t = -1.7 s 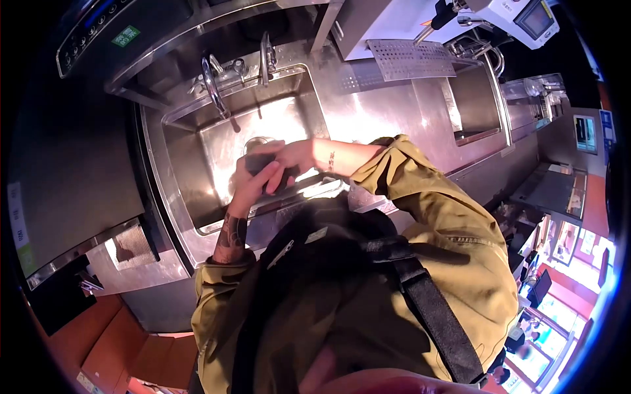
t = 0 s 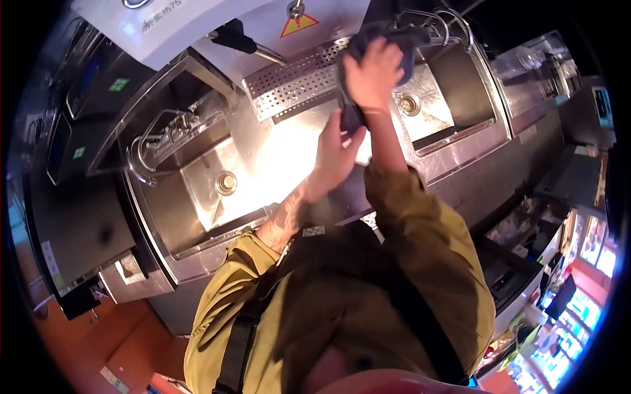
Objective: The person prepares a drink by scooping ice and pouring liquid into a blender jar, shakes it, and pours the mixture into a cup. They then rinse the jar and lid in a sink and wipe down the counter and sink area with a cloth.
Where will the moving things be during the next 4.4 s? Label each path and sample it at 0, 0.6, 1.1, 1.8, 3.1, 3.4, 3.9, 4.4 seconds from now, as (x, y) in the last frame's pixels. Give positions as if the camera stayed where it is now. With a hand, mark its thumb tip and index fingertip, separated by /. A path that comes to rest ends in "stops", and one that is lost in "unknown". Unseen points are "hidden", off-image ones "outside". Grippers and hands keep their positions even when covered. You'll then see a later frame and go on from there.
dark gray cloth: (375, 59) (296, 113) (374, 79) (380, 174) (161, 236) (163, 253) (179, 220) (207, 201)
left hand: (361, 133)/(354, 123) (315, 164)/(317, 157) (336, 208)/(335, 199) (263, 247)/(268, 241) (173, 243)/(155, 220) (172, 261)/(166, 247) (176, 217)/(175, 218) (208, 196)/(209, 196)
right hand: (348, 61)/(376, 48) (265, 142)/(259, 140) (350, 77)/(352, 57) (359, 189)/(371, 177) (163, 258)/(162, 254) (158, 253)/(163, 258) (183, 236)/(185, 233) (211, 221)/(211, 211)

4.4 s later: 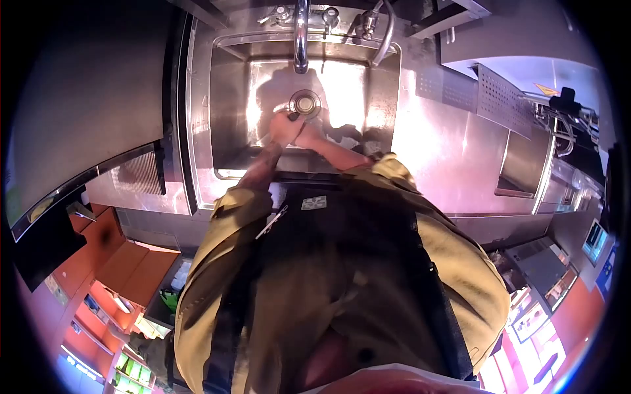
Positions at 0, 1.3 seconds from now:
dark gray cloth: (296, 120) (388, 34)
left hand: (303, 116)/(299, 115) outside
right hand: (292, 147)/(291, 134) (396, 11)/(393, 11)

